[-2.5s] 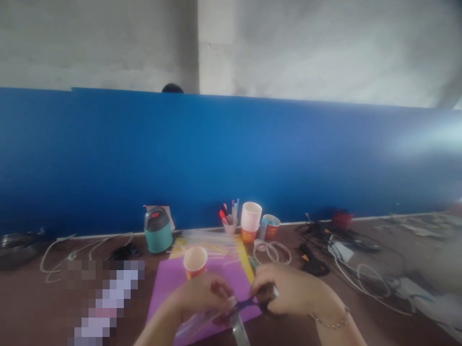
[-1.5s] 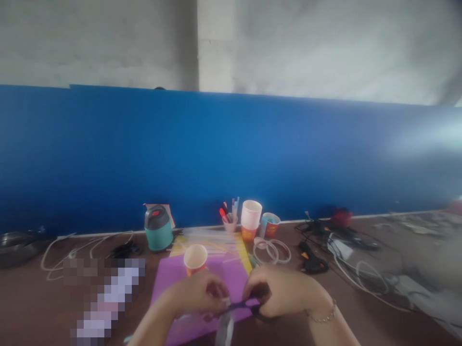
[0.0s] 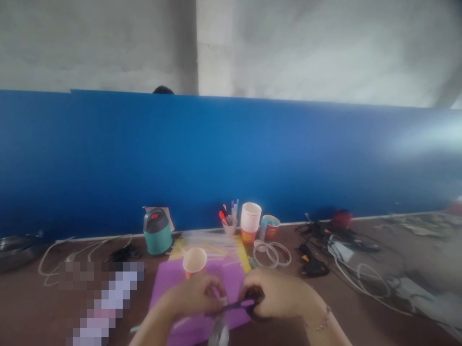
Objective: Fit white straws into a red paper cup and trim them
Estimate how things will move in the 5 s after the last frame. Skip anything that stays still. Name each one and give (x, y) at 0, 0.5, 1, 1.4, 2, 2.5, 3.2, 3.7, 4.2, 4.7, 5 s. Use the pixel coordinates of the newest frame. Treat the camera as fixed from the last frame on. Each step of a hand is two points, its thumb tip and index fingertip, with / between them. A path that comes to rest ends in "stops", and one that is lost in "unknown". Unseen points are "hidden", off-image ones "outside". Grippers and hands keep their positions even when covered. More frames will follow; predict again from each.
red paper cup: (195, 262) (195, 262) (195, 262) (195, 262) (195, 262) (195, 262) (195, 262) (195, 266) (202, 269) (211, 274) (212, 275)
taped bundle of white straws: (191, 321) (190, 294) (223, 290) (227, 290) (225, 295) (228, 288) (222, 288) (233, 244) (236, 244) (224, 259) (225, 259)
black and yellow scissors: (240, 305) (239, 298) (244, 289) (240, 294) stops
roll of clear tape: (219, 334) (222, 315) (224, 282) hidden hidden hidden hidden (223, 278) stops
left hand: (222, 307)/(225, 302) (217, 256)/(214, 260) (220, 256)/(211, 260) (223, 256)/(219, 258) (230, 263)/(232, 264) (232, 273)/(224, 272) (230, 272)/(223, 276) (193, 292)/(195, 249) (214, 276)/(204, 254) (222, 284)/(209, 258) (222, 288)/(211, 259)
right hand: (259, 317)/(243, 307) (258, 309)/(243, 292) (255, 305)/(243, 285) (230, 260)/(222, 258) (223, 275)/(221, 273) (226, 262)/(224, 263) (223, 258)/(223, 263) (257, 228)/(256, 234) (251, 241)/(246, 238) (232, 259)/(225, 258) (234, 259)/(226, 257)

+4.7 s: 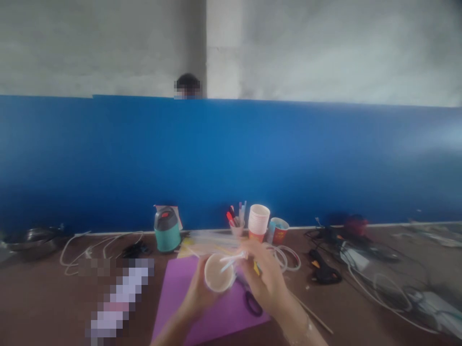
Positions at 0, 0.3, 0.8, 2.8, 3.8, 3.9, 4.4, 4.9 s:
red paper cup: (219, 273) (220, 274) (222, 273) (213, 275) (210, 282) stops
taped bundle of white straws: (234, 259) (235, 259) (236, 257) (257, 246) (215, 266) (215, 267) (212, 263) (217, 264)
black and yellow scissors: (248, 293) (248, 293) (248, 293) (248, 293) (251, 294) (252, 293) (269, 280) (259, 287)
roll of clear tape: (231, 278) (231, 278) (231, 278) (231, 278) (231, 278) (231, 278) (260, 298) (260, 311)
left hand: (230, 284)/(217, 257) (230, 288)/(219, 258) (230, 290)/(220, 259) (222, 283)/(211, 254) (215, 243)/(211, 245) (215, 244)/(211, 246) (214, 244)/(211, 238) (218, 245)/(216, 245)
right hand: (242, 259)/(234, 257) (243, 259)/(235, 256) (244, 255)/(239, 256) (275, 225)/(273, 226) (262, 303)/(249, 285) (262, 299)/(249, 283) (288, 296)/(273, 288) unknown

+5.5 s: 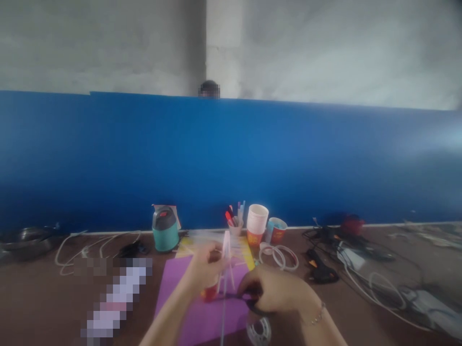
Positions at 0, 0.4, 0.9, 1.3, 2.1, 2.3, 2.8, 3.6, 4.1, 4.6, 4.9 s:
red paper cup: (209, 287) (209, 287) (209, 287) (209, 287) (209, 287) (209, 287) (209, 287) (209, 287) (209, 287) (206, 276) (210, 276)
taped bundle of white straws: (226, 269) (223, 264) (220, 262) (221, 264) (217, 253) (216, 250) (208, 246) (210, 246) (216, 249) (215, 247) (214, 257)
black and yellow scissors: (243, 297) (241, 296) (242, 296) (241, 298) (238, 295) (237, 294) (238, 292) (257, 284) (253, 293) (253, 293) hidden
left hand: (237, 263)/(227, 254) (227, 254)/(221, 248) (227, 252)/(219, 246) (228, 253)/(221, 247) (224, 251)/(218, 245) (221, 250)/(217, 245) (213, 241)/(210, 239) (215, 242)/(212, 239) (221, 248)/(221, 246) (213, 285)/(205, 239) (217, 296)/(214, 262)
right hand: (258, 310)/(241, 305) (257, 309)/(241, 304) (258, 307)/(243, 304) (259, 310)/(248, 312) (245, 309)/(239, 306) (242, 311)/(237, 304) (247, 307)/(238, 299) (266, 291)/(258, 276) (240, 255)/(235, 245) (222, 242)/(218, 244) (219, 255)/(215, 256)

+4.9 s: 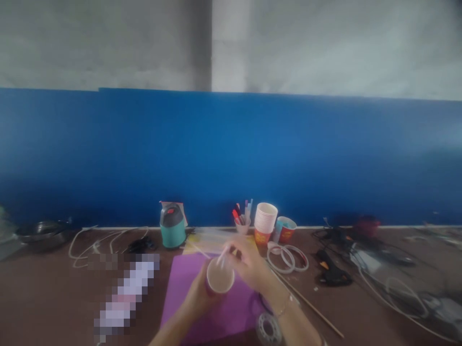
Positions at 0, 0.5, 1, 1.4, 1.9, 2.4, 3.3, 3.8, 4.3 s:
red paper cup: (220, 276) (221, 283) (220, 284) (222, 284) (224, 286) (224, 287) (220, 284) stops
taped bundle of white straws: (224, 257) (225, 273) (224, 275) (226, 276) (228, 281) (225, 280) (220, 279) hidden hidden
left hand: (226, 295)/(222, 261) (225, 305)/(223, 264) (224, 307)/(222, 265) (225, 310)/(225, 266) (225, 313)/(227, 269) (226, 315)/(226, 272) (222, 307)/(220, 270) (227, 309)/(227, 274) (223, 307)/(223, 266)
right hand: (228, 254)/(224, 256) (235, 276)/(223, 276) (235, 276)/(225, 274) (236, 277)/(228, 279) (237, 281)/(229, 282) (231, 278)/(229, 285) (227, 272)/(224, 281) (229, 277)/(230, 285) (229, 277)/(226, 282)

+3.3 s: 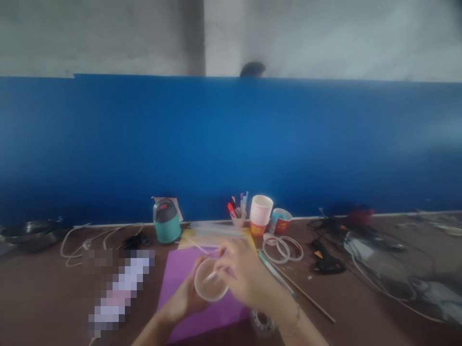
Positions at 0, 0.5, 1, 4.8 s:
left hand: (215, 301)/(214, 264) (220, 303)/(220, 269) (216, 301)/(216, 260) (218, 287)/(218, 261)
right hand: (219, 268)/(216, 276) (222, 272)/(224, 279) (223, 270)/(220, 276) (223, 279)/(220, 279)

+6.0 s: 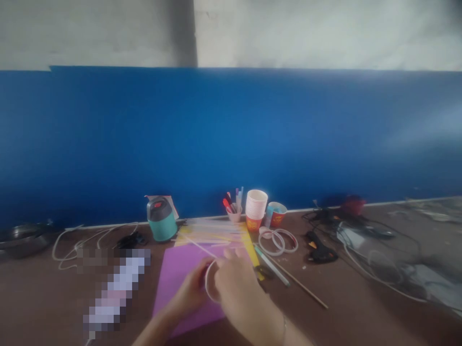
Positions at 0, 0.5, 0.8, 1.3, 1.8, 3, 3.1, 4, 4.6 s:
red paper cup: (214, 282) (212, 284) (210, 283) (210, 283) (212, 284) (215, 271) (216, 271) hidden (219, 270)
taped bundle of white straws: hidden hidden hidden hidden hidden (223, 274) (223, 273) (215, 256) (220, 256)
left hand: (223, 287)/(223, 263) (228, 298)/(223, 269) (226, 300)/(223, 267) (224, 300)/(222, 268) (228, 308)/(227, 268) (224, 290)/(223, 272) (224, 290)/(223, 273) unknown
right hand: (218, 278)/(219, 288) (220, 281)/(214, 284) (216, 281)/(214, 290) (220, 289)/(219, 293) unknown

